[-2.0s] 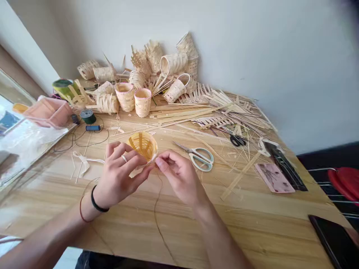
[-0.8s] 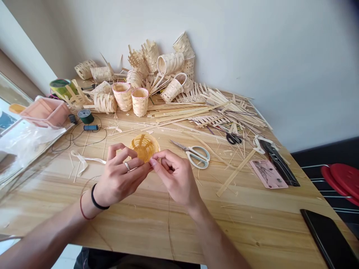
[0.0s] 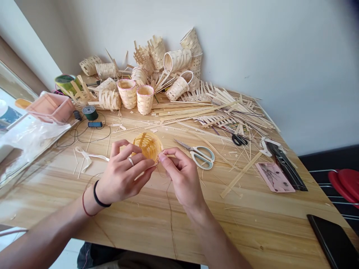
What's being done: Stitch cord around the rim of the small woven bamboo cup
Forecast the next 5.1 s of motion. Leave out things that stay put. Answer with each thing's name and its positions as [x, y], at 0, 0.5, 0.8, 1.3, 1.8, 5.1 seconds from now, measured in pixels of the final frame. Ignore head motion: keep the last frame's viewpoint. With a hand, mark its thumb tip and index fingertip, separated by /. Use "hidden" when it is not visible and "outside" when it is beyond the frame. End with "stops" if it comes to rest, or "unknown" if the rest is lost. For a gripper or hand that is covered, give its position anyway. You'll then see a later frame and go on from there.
small woven bamboo cup: [147, 149] [151, 149] [150, 151] [144, 145] [140, 143] [108, 121]
thin brown cord with needle: [171, 211] [172, 212] [172, 209] [185, 214] [170, 228] hidden
left hand: [152, 166]/[154, 167] [153, 165]/[155, 168] [152, 166]/[156, 170] [147, 159]/[149, 163] [143, 157]/[146, 160] [116, 129]/[115, 135]
right hand: [159, 154]/[160, 160] [158, 155]/[159, 161] [167, 149]/[167, 153] [187, 145]/[185, 148] [186, 181]/[180, 183] unknown

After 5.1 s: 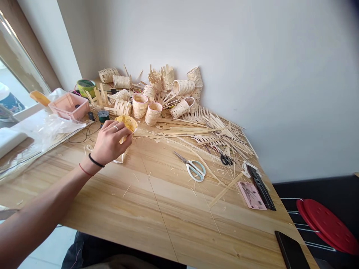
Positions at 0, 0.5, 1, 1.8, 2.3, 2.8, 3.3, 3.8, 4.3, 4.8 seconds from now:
small woven bamboo cup: [126, 126] [128, 126] [139, 139] [142, 142] [145, 144] [146, 146] [144, 147] [135, 139] [132, 136] [132, 136]
thin brown cord with needle: hidden hidden hidden [138, 200] [138, 199] [138, 200] [140, 200] [122, 187] [130, 184] [139, 189]
left hand: [131, 134]/[129, 139] [133, 135]/[130, 140] [140, 145]/[139, 147] [142, 146]/[142, 148] [146, 151]/[145, 153] [146, 152]/[146, 154] [145, 150]/[144, 151] [136, 138]/[135, 141] [134, 137]/[134, 139] [133, 137]/[133, 140]

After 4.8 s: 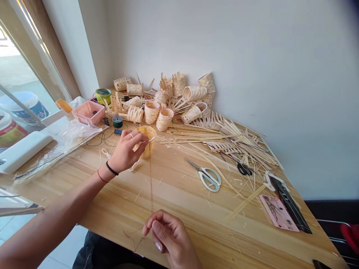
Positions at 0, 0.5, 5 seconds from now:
small woven bamboo cup: [145, 140] [144, 140] [160, 154]
thin brown cord with needle: [151, 194] [160, 189] [184, 191]
left hand: [146, 141]/[147, 144] [146, 142]/[149, 146] [159, 163]/[158, 164]
right hand: [151, 221]/[147, 228] [167, 217]/[161, 226] [202, 193]/[198, 196]

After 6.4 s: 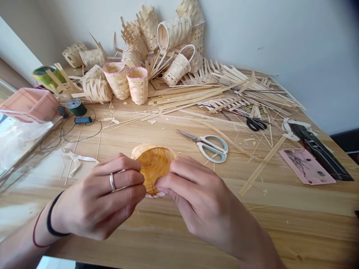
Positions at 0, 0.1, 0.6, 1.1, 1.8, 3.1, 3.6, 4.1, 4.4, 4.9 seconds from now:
small woven bamboo cup: [153, 169] [153, 169] [154, 170] [156, 170] [156, 171] [155, 169] [147, 150] [147, 151] [147, 151] [154, 162]
thin brown cord with needle: [153, 189] [153, 189] [153, 195] [154, 195] [154, 196] [156, 197] [154, 183] [154, 186] [154, 186] [156, 191]
left hand: [135, 195]/[149, 198] [136, 195]/[150, 198] [133, 197]/[152, 201] [134, 197]/[150, 201] [137, 197]/[148, 200] [140, 198]/[148, 199] [139, 176]/[144, 177] [139, 175]/[144, 177] [141, 178]/[145, 177] [142, 188]/[148, 191]
right hand: [169, 181]/[161, 197] [168, 182]/[161, 199] [164, 183]/[154, 196] [163, 183]/[151, 192] [163, 184]/[153, 195] [170, 184]/[156, 196] [164, 179]/[158, 187] [162, 175]/[157, 188] [163, 175]/[157, 186] [169, 180]/[159, 191]

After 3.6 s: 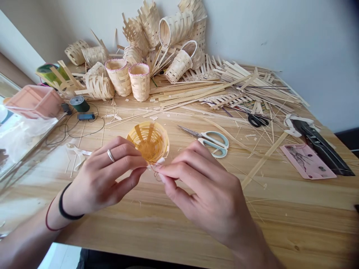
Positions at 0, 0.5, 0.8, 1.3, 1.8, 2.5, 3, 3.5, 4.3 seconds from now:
small woven bamboo cup: [149, 143] [149, 144] [149, 144] [156, 155] [158, 161] [157, 161] [157, 162] [157, 161] [155, 155]
thin brown cord with needle: [156, 173] [156, 177] [157, 177] [158, 181] [159, 185] [158, 186] [158, 186] [157, 187] [156, 178]
left hand: [142, 169]/[146, 169] [142, 167]/[147, 169] [144, 170]/[148, 168] [145, 179]/[150, 182] [146, 185]/[152, 189] [144, 188]/[152, 188] [143, 188]/[153, 189] [145, 189]/[152, 192] [142, 179]/[151, 180]
right hand: [166, 169]/[160, 178] [164, 167]/[159, 179] [165, 167]/[159, 177] [170, 171]/[161, 181] [169, 171]/[160, 184] [170, 172]/[160, 187] [171, 172]/[161, 187] [168, 175]/[161, 190] [166, 168]/[154, 165]

